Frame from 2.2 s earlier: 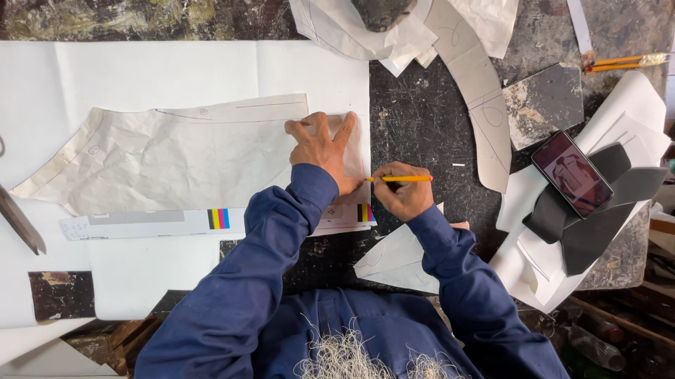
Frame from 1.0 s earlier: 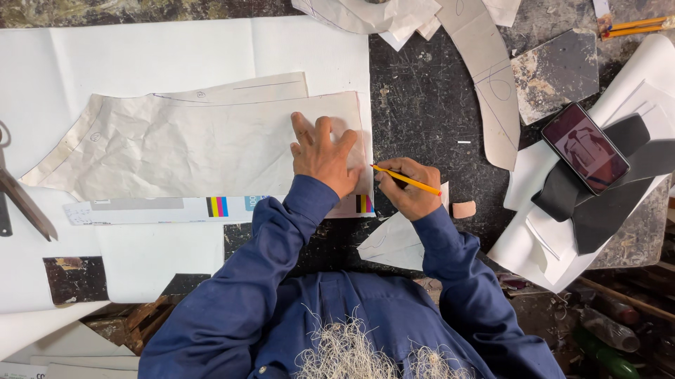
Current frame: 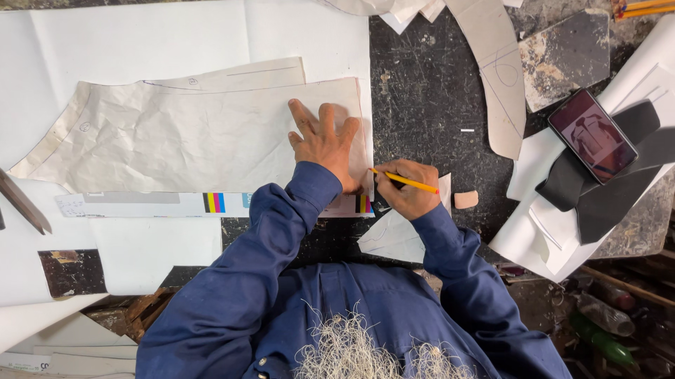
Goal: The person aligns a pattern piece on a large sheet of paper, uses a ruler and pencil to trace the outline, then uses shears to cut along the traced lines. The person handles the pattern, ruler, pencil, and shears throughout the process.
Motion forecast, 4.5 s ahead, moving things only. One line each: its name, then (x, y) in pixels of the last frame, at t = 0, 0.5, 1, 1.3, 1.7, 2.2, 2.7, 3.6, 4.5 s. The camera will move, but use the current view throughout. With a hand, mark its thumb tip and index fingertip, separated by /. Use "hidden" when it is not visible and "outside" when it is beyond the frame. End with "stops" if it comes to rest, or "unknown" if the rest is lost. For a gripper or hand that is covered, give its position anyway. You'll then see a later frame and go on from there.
yellow pencil: (405, 181) (402, 197) (403, 203) (407, 208) (375, 144) (357, 133) (359, 66) (345, 89) (353, 94)
left hand: (352, 189)/(352, 123) (352, 190)/(352, 123) (353, 190)/(353, 122) (355, 190)/(353, 123) (331, 160)/(338, 129) (296, 117)/(297, 96) (299, 116)/(307, 86) (304, 122)/(310, 91) (302, 120)/(308, 86)
right hand: (381, 176)/(379, 169) (381, 195)/(378, 188) (383, 202)/(380, 197) (386, 205)/(382, 198) (368, 135)/(361, 116) (353, 128)/(347, 111) (332, 60)/(330, 54) (321, 76)/(321, 69) (327, 80)/(327, 75)

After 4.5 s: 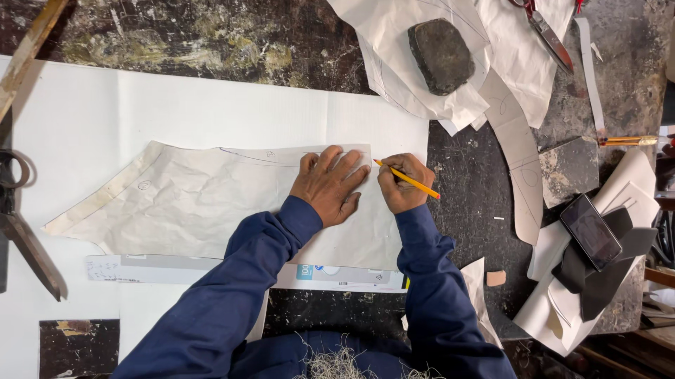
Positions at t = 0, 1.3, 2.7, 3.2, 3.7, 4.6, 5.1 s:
yellow pencil: (408, 180) (368, 181) (384, 172) (313, 176) (330, 174) (267, 171) (247, 176)
left hand: (355, 195)/(365, 167) (278, 196)/(285, 168) (276, 196)/(283, 169) (275, 190)/(282, 165) (237, 188)/(251, 164) (234, 192)/(243, 166) (233, 190)/(238, 167)
right hand: (384, 165)/(386, 161) (357, 163)/(363, 158) (376, 156)/(378, 156) (310, 168)/(310, 160) (326, 165)/(328, 157) (252, 164)/(255, 156) (238, 168)/(241, 159)

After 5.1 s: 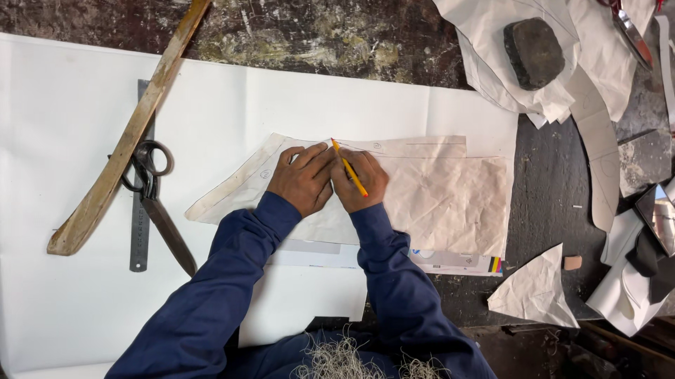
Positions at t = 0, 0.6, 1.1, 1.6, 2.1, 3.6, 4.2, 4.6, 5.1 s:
yellow pencil: (349, 167) (359, 164) (359, 166) (359, 166) (375, 170) (416, 170) (429, 169) (449, 167) (462, 167)
right hand: (340, 160)/(344, 151) (347, 155)/(349, 147) (347, 157)/(351, 149) (348, 156)/(352, 148) (362, 158)/(366, 151) (404, 159)/(409, 153) (419, 158)/(423, 153) (438, 155)/(443, 151) (455, 155)/(459, 152)

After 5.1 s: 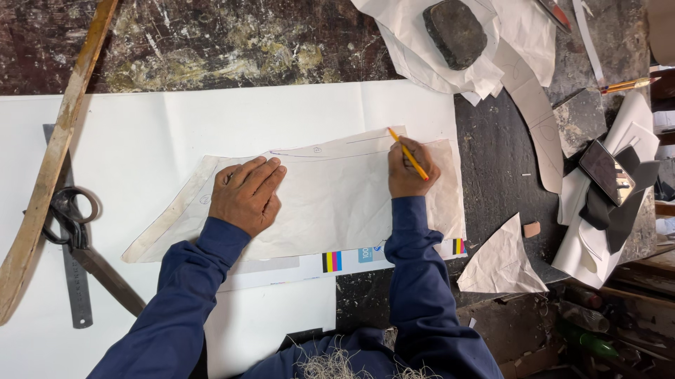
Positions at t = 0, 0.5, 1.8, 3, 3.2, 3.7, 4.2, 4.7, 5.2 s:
yellow pencil: (408, 154) (387, 163) (321, 132) (243, 143) (255, 143) (266, 142) (285, 134) (292, 131) (246, 135)
left hand: (272, 191)/(281, 170) (272, 191)/(280, 167) (278, 186)/(252, 161) (277, 189)/(251, 162) (278, 189)/(252, 162) (279, 190)/(253, 162) (280, 189)/(261, 159) stops
right hand: (399, 144)/(402, 140) (382, 154)/(382, 144) (317, 123)/(303, 119) (231, 151)/(223, 143) (243, 151)/(234, 144) (255, 150)/(248, 144) (272, 143)/(268, 141) (280, 139)/(277, 137) (234, 144)/(228, 137)

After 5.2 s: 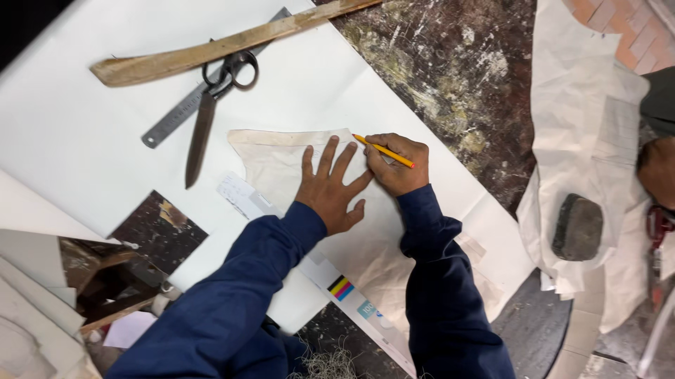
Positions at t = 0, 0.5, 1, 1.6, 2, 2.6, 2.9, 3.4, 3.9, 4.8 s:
yellow pencil: (384, 151) (394, 177) (373, 201) (385, 194) (351, 169) (350, 168) (356, 167) (344, 167) (339, 167) (308, 159)
left hand: (359, 203)/(370, 170) (360, 201)/(370, 170) (329, 188)/(339, 168) (280, 187)/(296, 161) (279, 199)/(296, 169) (280, 201)/(296, 171) (281, 201)/(297, 172) (281, 204)/(298, 170) (282, 202)/(300, 169) (286, 201)/(303, 181)
right hand: (371, 147)/(371, 139) (377, 160)/(378, 146) (365, 199)/(365, 186) (377, 178)/(384, 163) (338, 153)/(342, 148) (337, 151)/(340, 148) (347, 151)/(350, 148) (337, 153)/(340, 148) (328, 152)/(330, 149) (296, 150)/(297, 145)

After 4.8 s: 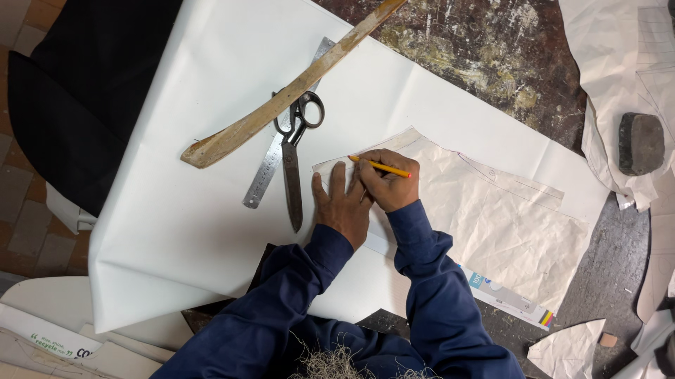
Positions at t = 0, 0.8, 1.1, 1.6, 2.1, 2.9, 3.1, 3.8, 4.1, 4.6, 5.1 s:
yellow pencil: (381, 166) (384, 157) (377, 152) (362, 149) (362, 151) (425, 149) (403, 174) (402, 171) (405, 172) (368, 177) (360, 172)
left hand: (362, 209)/(370, 186) (366, 208)/(374, 183) (368, 208)/(380, 180) (372, 206)/(384, 178) (372, 204)/(384, 177) (374, 202)/(379, 171) (369, 199)/(376, 170) (362, 169)/(356, 130) (361, 168)/(355, 132) (360, 163)/(361, 141) (355, 158)/(361, 145)
right hand: (368, 162)/(364, 157) (367, 156)/(361, 153) (361, 154)/(355, 151) (347, 154)/(343, 151) (343, 157)/(339, 151) (404, 145)/(402, 135) (399, 164)/(398, 152) (395, 164)/(399, 151) (397, 166)/(403, 149) (352, 177)/(346, 171) (345, 173)/(340, 168)

